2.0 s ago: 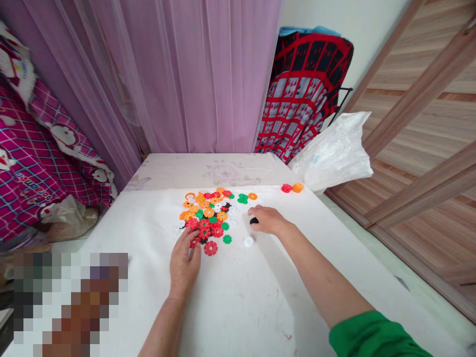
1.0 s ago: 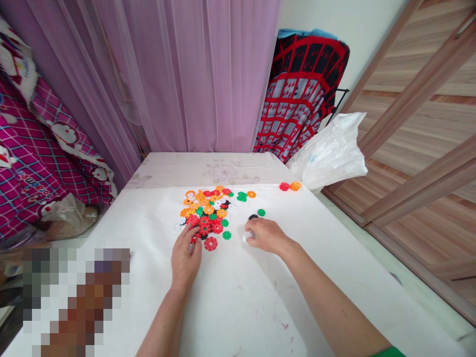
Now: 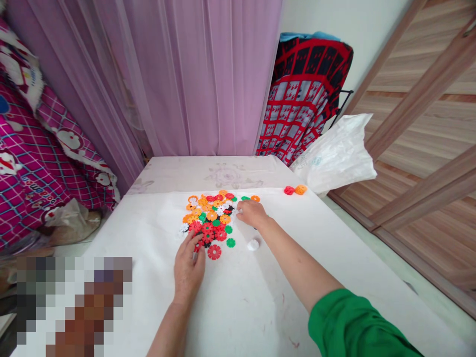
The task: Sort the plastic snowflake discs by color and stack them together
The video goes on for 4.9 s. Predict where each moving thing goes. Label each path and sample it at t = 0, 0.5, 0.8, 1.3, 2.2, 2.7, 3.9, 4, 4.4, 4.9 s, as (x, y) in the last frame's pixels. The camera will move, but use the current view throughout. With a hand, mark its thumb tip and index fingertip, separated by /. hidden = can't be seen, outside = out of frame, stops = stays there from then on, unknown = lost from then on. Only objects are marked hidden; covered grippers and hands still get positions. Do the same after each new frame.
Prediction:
white snowflake disc: (238, 211) (244, 214) (256, 239) (252, 245) hidden hidden hidden hidden hidden hidden
green snowflake disc: (228, 229) (228, 229) (228, 229) (228, 229) (228, 229) hidden (262, 215) (269, 214) (267, 217) (266, 219)
left hand: (201, 246)/(202, 236) (201, 246)/(202, 235) (201, 246)/(203, 235) (201, 246)/(203, 236) (202, 246)/(203, 236) (200, 245)/(202, 235) (221, 261)/(225, 251) (221, 260)/(226, 253) (220, 259)/(223, 249) (221, 260)/(225, 258)
right hand: (240, 214)/(238, 211) (244, 219)/(240, 213) (259, 244)/(250, 235) (254, 253)/(244, 242) (252, 234)/(249, 230) (224, 232)/(214, 227) (261, 222)/(260, 218) (271, 217)/(269, 214) (269, 219)/(268, 216) (243, 239)/(236, 236)

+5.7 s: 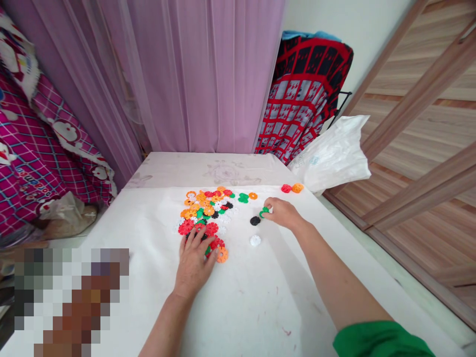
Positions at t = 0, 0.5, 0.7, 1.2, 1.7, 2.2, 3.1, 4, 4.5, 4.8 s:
stack of white snowflake discs: (255, 240) (255, 240) (255, 240) (255, 240) (255, 240) (255, 240) (255, 240) (252, 239) (241, 234) (241, 235)
green snowflake disc: (208, 250) (208, 250) (208, 250) (206, 248) (257, 213) (264, 212) hidden (263, 213) stops
left hand: (215, 249)/(215, 239) (200, 240)/(204, 232) (187, 237)/(192, 226) (179, 236)/(178, 224) (182, 236)/(183, 225) (184, 236)/(183, 225) stops
right hand: (264, 216)/(263, 211) (265, 216)/(263, 210) (260, 213)/(258, 215) (205, 255)/(206, 247) (255, 217)/(253, 213) (265, 213)/(264, 211) (254, 222)/(250, 220) (255, 244)/(246, 236) (240, 240)/(235, 227) (224, 234)/(221, 229)

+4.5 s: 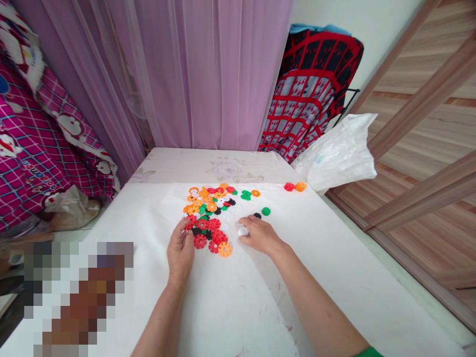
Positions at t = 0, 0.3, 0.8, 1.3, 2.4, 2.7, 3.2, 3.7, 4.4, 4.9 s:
white snowflake disc: (226, 227) (226, 226) (249, 221) (245, 224) hidden hidden hidden hidden hidden hidden
white snowflake disc: hidden hidden hidden hidden hidden hidden (231, 216) (228, 213) (245, 227) hidden
right hand: (242, 236)/(238, 224) (226, 230)/(223, 226) (249, 226)/(246, 220) (245, 227)/(240, 222) (248, 233)/(244, 221) (247, 236)/(242, 224) (246, 234)/(240, 225) (227, 220)/(230, 217) (247, 231)/(246, 226) (233, 218)/(226, 216)

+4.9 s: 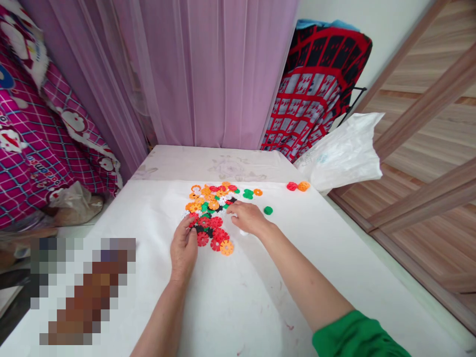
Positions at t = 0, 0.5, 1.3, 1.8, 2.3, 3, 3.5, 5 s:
stack of white snowflake discs: (243, 232) (243, 232) (243, 232) (244, 230) (244, 230) (244, 230) (243, 230) (279, 185)
white snowflake disc: hidden (222, 214) (248, 226) (244, 228) hidden hidden hidden hidden
white snowflake disc: hidden hidden hidden (240, 207) (240, 205) (246, 225) hidden hidden
right hand: (235, 217)/(228, 214) (224, 220)/(224, 214) (248, 234)/(244, 220) (246, 234)/(240, 225) (241, 208)/(240, 204) (248, 230)/(244, 224) (244, 236)/(239, 223) (279, 189)/(279, 185)

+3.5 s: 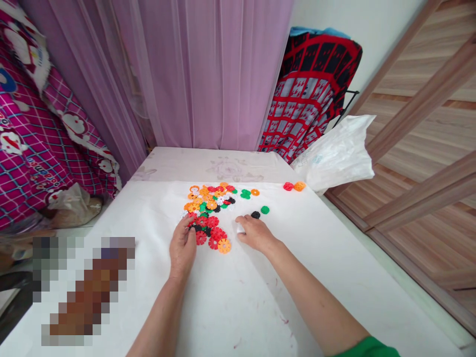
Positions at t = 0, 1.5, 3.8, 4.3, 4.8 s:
stack of white snowflake discs: (240, 228) (276, 185) stops
right hand: (242, 234)/(236, 222) (276, 189)/(276, 185) (275, 184)/(281, 188) (278, 196)/(275, 196) (279, 192)/(277, 192)

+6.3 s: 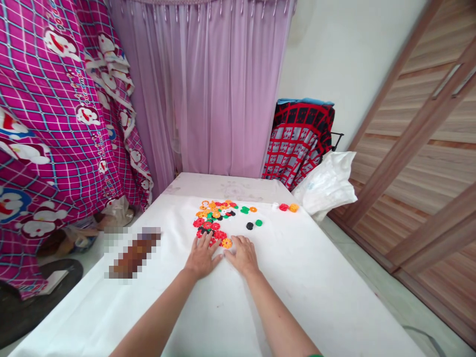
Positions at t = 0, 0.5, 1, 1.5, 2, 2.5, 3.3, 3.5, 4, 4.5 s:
orange snowflake disc: (226, 243) (235, 243) (248, 248) (248, 248) (248, 248) (248, 248) (240, 240) stops
orange snowflake disc: (253, 209) (253, 209) (253, 209) (254, 210) (257, 236) (249, 250) (243, 242) stops
left hand: (222, 255)/(220, 241) (221, 243)/(219, 232) (213, 242)/(216, 233) (210, 239)/(212, 231) (209, 236)/(210, 229) (202, 231)/(202, 226) (208, 234)/(204, 223) (209, 244)/(207, 231) (201, 254)/(199, 239) (204, 251)/(206, 240)
right hand: (227, 251)/(230, 240) (233, 245)/(231, 245) (256, 246)/(253, 241) (255, 213)/(252, 208) (256, 235)/(255, 229) (250, 254)/(244, 244) (243, 244)/(240, 238) (244, 242)/(240, 238) (240, 243)/(235, 241) (213, 243)/(213, 239)

